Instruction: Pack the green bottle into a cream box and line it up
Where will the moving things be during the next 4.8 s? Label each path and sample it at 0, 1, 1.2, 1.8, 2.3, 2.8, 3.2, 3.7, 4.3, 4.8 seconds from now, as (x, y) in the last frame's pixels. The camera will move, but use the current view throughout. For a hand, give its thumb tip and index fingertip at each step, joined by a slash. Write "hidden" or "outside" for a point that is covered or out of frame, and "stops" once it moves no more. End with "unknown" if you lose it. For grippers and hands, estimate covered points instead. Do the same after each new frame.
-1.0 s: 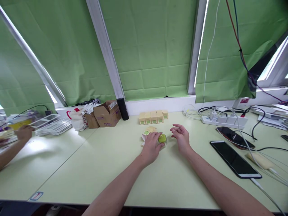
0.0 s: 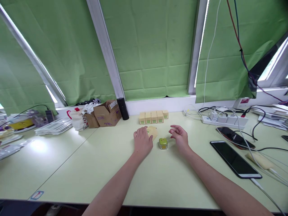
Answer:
cream box with green label: (151, 132) (159, 129) (164, 127) (159, 137) (156, 136) (149, 125) (154, 130) (157, 132) stops
left hand: (150, 136)/(148, 128) (155, 135)/(155, 126) (158, 138)/(158, 128) (154, 137)/(153, 127) (161, 142)/(152, 131) (148, 129)/(147, 125) (152, 130)/(155, 126) (150, 130)/(150, 123) (158, 136)/(157, 128) (157, 134)/(155, 128)
right hand: (171, 130)/(172, 127) (159, 135)/(161, 131) (161, 133)/(163, 127) (166, 139)/(160, 131) (168, 134)/(169, 123) (167, 136)/(167, 124) (166, 137)/(160, 128) (166, 135)/(159, 130) (165, 135)/(161, 128) (163, 137)/(160, 129)

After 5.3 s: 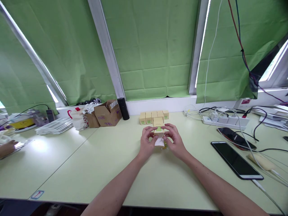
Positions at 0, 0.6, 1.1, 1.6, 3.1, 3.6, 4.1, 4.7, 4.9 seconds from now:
left hand: (158, 135)/(157, 129) (159, 136)/(158, 129) (162, 143)/(158, 125) (160, 139)/(157, 126) (157, 134)/(154, 130) (158, 137)/(155, 130) stops

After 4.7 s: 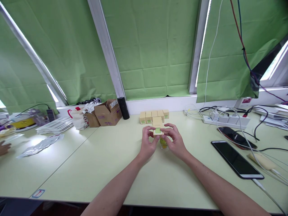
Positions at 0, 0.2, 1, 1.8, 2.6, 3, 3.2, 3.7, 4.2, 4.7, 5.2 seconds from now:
small green bottle: (164, 144) (164, 144) (164, 144) (163, 142) (164, 142) (167, 137) (170, 130) (164, 128) (164, 130) (163, 134) (162, 138)
cream box with green label: (158, 128) (158, 128) (155, 125) (153, 134) (154, 137) (155, 139) (157, 140) (161, 143) stops
left hand: (159, 135)/(154, 130) (160, 136)/(155, 129) (155, 133)/(151, 125) (151, 138)/(150, 130) (150, 130)/(150, 129) (150, 134)/(151, 129) (151, 135)/(153, 129) (155, 138)/(158, 131) (153, 139)/(157, 131) stops
right hand: (163, 135)/(161, 131) (163, 135)/(161, 130) (163, 142)/(157, 129) (165, 144)/(162, 138) (166, 144)/(163, 140) (169, 139)/(167, 136) (170, 132)/(170, 128) (166, 131)/(166, 125) (166, 133)/(164, 127) (164, 136)/(163, 131) (163, 140)/(162, 136)

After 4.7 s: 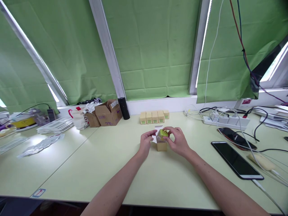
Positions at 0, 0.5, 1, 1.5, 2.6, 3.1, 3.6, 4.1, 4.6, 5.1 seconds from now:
small green bottle: (163, 134) (162, 138) (160, 140) stops
left hand: (153, 140)/(157, 132) (153, 140)/(157, 132) (153, 140)/(157, 132) (153, 140)/(157, 132) (153, 137)/(157, 132) (157, 137)/(156, 132) (159, 138)/(156, 132) stops
right hand: (164, 136)/(163, 131) (163, 140)/(163, 136) (164, 138)/(163, 141) (163, 138)/(162, 141) (170, 131)/(169, 130) (169, 134)/(169, 129) (170, 136)/(168, 129) (170, 137)/(168, 129) (167, 137)/(166, 130) (163, 137)/(165, 130)

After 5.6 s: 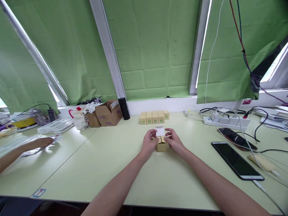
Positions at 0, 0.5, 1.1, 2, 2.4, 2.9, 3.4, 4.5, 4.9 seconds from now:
right hand: (163, 138)/(165, 131) (163, 138)/(165, 130) (163, 138)/(165, 130) (165, 141)/(165, 140) (166, 143)/(165, 141) (166, 143)/(165, 143) (166, 144)/(166, 144) (169, 139)/(167, 135) (171, 138)/(167, 132)

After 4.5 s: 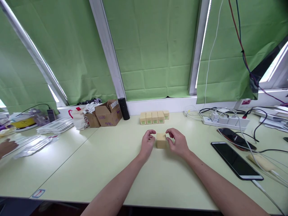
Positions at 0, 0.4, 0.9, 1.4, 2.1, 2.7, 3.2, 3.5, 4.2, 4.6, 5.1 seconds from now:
cream box with green label: (161, 141) (162, 140) (162, 140) (169, 130) (170, 122) (167, 119) stops
right hand: (169, 139)/(167, 135) (171, 138)/(167, 132) (170, 146)/(167, 136) (169, 134)/(171, 127) (171, 123)/(174, 121) (169, 120)/(170, 120) (169, 125)/(169, 119) (169, 127)/(170, 120) (176, 138)/(175, 130) (220, 159)/(226, 143) (221, 153)/(231, 142)

